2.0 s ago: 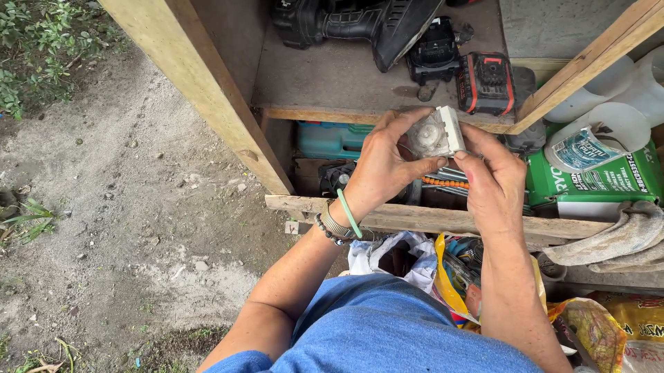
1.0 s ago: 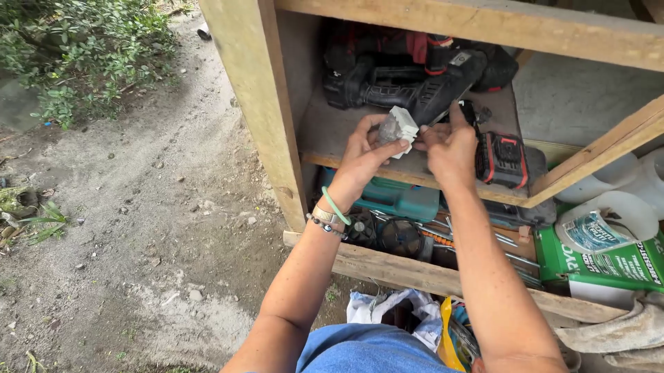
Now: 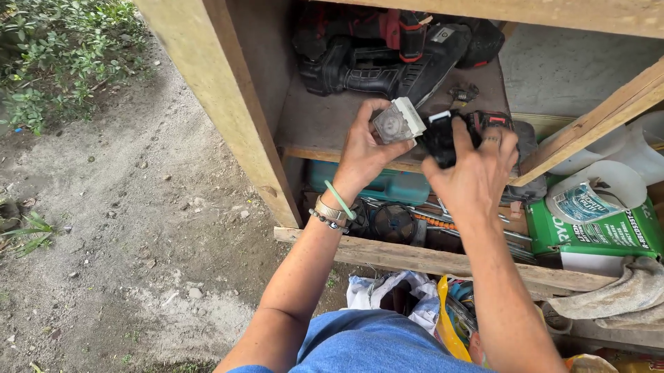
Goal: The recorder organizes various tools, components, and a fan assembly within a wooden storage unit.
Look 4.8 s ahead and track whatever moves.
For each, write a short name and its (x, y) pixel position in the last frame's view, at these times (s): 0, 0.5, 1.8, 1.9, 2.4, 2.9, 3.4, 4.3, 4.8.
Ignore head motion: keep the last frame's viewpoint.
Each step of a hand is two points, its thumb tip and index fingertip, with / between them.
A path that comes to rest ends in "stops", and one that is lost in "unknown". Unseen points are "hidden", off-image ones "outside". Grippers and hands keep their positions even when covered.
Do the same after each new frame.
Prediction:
small clear and white plastic component: (396, 122) (382, 134) (371, 107) stops
black battery charger: (446, 138) (438, 144) (608, 315) (592, 321) (517, 309) (505, 304) hidden hidden hidden
left hand: (412, 144)/(393, 106) (382, 156)/(372, 116) (549, 315)/(583, 287) (543, 323)/(565, 296) (494, 338)/(497, 319) (493, 333)/(498, 309) (537, 305)/(548, 283) (455, 150)/(452, 132) (457, 146)/(457, 138)
right hand: (432, 161)/(458, 120) (421, 167)/(457, 127) (567, 323)/(562, 289) (556, 332)/(544, 314) (494, 321)/(505, 312) (488, 317)/(511, 318) (533, 298)/(529, 288) (482, 146)/(506, 106) (483, 150)/(519, 105)

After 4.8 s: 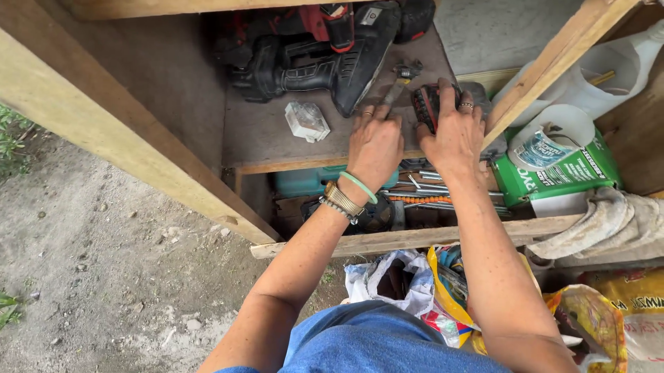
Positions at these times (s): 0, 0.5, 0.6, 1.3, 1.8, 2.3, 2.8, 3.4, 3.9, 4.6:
black and red 48V battery pack: (434, 105) (437, 111) (436, 111) (431, 138) (440, 144) (442, 149) (454, 163) (501, 249) (487, 253) (523, 241)
left hand: (397, 134)/(395, 126) (390, 142)/(404, 106) (391, 140)/(403, 102) (410, 127)/(408, 114) (414, 136)/(415, 110) (418, 140)/(416, 119) (417, 148)/(406, 154) (479, 235)/(505, 220) (479, 262)/(487, 253) (507, 237)/(514, 221)
right hand: (423, 131)/(445, 80) (429, 131)/(454, 84) (429, 132)/(453, 85) (415, 169)/(451, 115) (453, 155)/(450, 131) (446, 164)/(454, 135) (443, 186)/(476, 145) (498, 267)/(502, 252) (482, 274)/(478, 242) (504, 240)/(504, 226)

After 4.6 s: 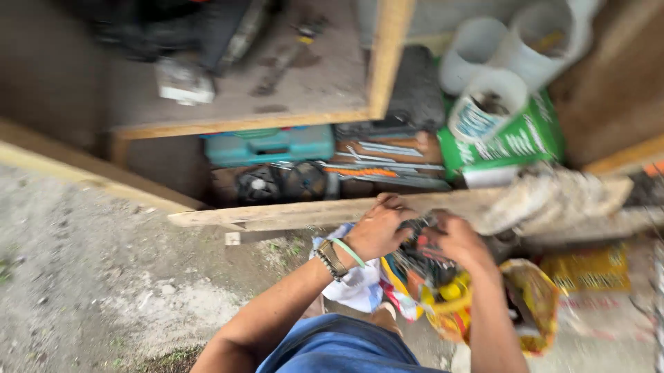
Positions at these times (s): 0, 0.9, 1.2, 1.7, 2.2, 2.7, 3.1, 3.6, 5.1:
left hand: (408, 234)/(417, 217) (203, 112)/(171, 80) (198, 120)/(171, 94) (275, 147)/(274, 136) (546, 4)/outside outside outside outside outside
right hand: (426, 231)/(431, 216) (258, 98)/(263, 80) (269, 103)/(266, 82) (295, 138)/(289, 119) outside outside outside outside outside

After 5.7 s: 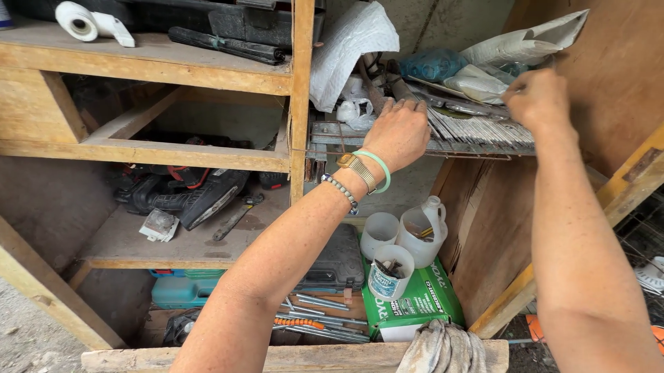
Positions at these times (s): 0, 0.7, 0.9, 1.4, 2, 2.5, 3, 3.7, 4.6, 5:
long folded white plastic bag: (527, 42) (527, 42) (527, 42) (511, 56) (511, 45) stops
left hand: (426, 129)/(419, 106) (440, 135)/(427, 116) (443, 136)/(429, 115) (443, 135)/(432, 113) (438, 134)/(431, 111) (440, 131)/(432, 109) (439, 132)/(431, 110) (439, 129)/(428, 108) (292, 100)/(291, 89) (32, 81)/(7, 49)
right hand: (510, 96)/(510, 88) (479, 104)/(471, 82) (476, 107)/(469, 90) (509, 87)/(528, 53) (546, 30)/(561, 35) (523, 82)/(515, 75) (517, 75)/(510, 75) (498, 88)/(478, 75) (325, 22)/(318, 6) (84, 64)/(87, 39)

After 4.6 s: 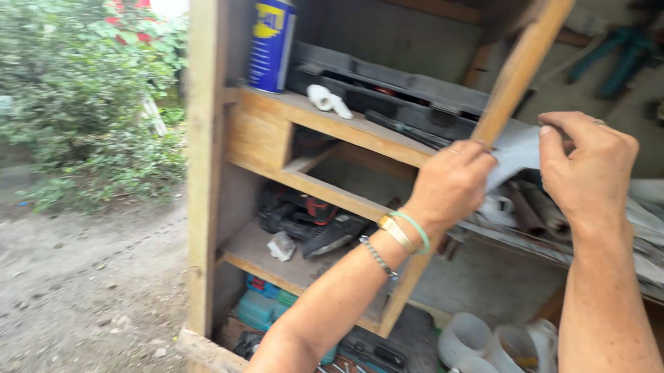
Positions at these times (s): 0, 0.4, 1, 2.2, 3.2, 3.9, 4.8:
white plastic faucet: (327, 100) (327, 100) (338, 100) (366, 71) (359, 89) stops
white woven sack sheet: (516, 150) (516, 150) (516, 150) (516, 150) (516, 150) (567, 129) (554, 127)
gray metal pipe: (550, 210) (550, 210) (550, 210) (550, 210) (550, 210) (550, 210) (574, 192)
left hand: (483, 174)/(489, 166) (295, 99)/(297, 77) (266, 73)/(242, 28) (328, 86)/(319, 52) (421, 168)/(427, 159) (482, 197)/(492, 194) (584, 142)/(542, 167)
right hand: (548, 127)/(543, 113) (338, 100)/(342, 84) (344, 92)/(345, 90) (345, 48)/(342, 61) (546, 159)/(550, 160) (579, 137)/(580, 124) (570, 202)/(582, 191)

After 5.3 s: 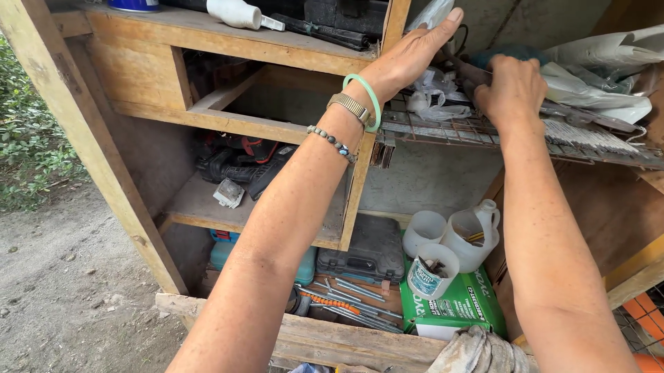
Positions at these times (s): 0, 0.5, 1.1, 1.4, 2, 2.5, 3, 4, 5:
white woven sack sheet: (434, 13) (432, 12) (437, 16) (435, 25) (439, 51) (440, 48) (436, 51) (430, 62) (428, 56)
gray metal pipe: (474, 81) (451, 71) (478, 93) (454, 82) (469, 98) (481, 92) (467, 92) (477, 100) (477, 100)
left hand: (454, 19)/(440, 54) (450, 26)/(446, 20) (453, 36)/(456, 27) (462, 38)/(434, 74) (450, 118)/(457, 78) (449, 118)/(448, 73) (444, 116)/(448, 70) (449, 110)/(454, 72) (444, 105)/(447, 69)
right hand: (485, 90)/(492, 73) (450, 58)/(442, 47) (478, 94)/(486, 67) (452, 100)/(466, 92) (464, 114)/(473, 96) (499, 88)/(503, 88) (472, 108)/(480, 91) (508, 102)/(511, 98) (590, 99)/(585, 91)

